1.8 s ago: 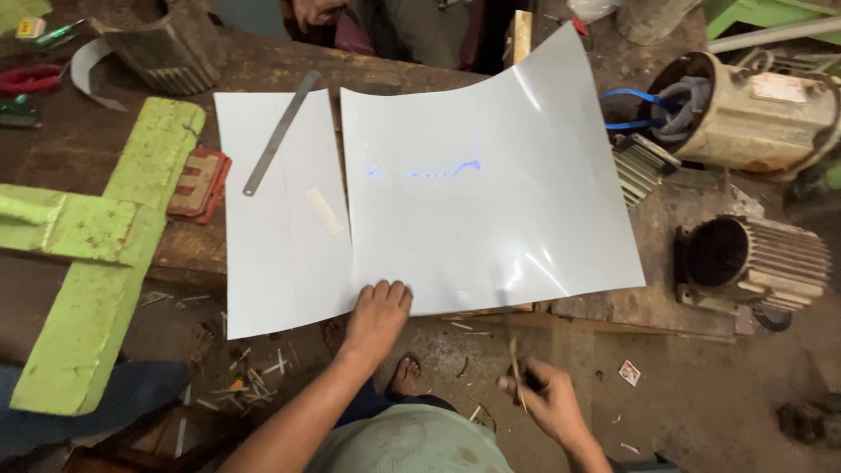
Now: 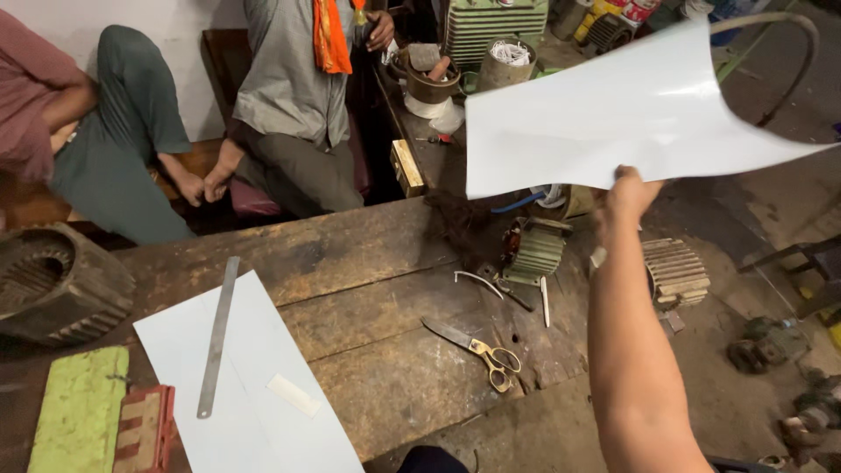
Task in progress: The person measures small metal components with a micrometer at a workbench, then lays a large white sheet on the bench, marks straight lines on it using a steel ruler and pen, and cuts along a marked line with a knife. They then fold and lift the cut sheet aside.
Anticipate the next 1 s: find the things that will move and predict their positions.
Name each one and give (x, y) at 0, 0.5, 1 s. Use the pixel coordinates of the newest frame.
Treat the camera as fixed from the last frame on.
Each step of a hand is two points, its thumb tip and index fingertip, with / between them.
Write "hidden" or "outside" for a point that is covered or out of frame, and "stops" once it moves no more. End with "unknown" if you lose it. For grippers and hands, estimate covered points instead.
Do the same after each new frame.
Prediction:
large white sheet: (611, 116) (563, 129) (546, 120)
right hand: (621, 160)/(651, 142) (568, 124)/(610, 114) (556, 133)/(589, 131)

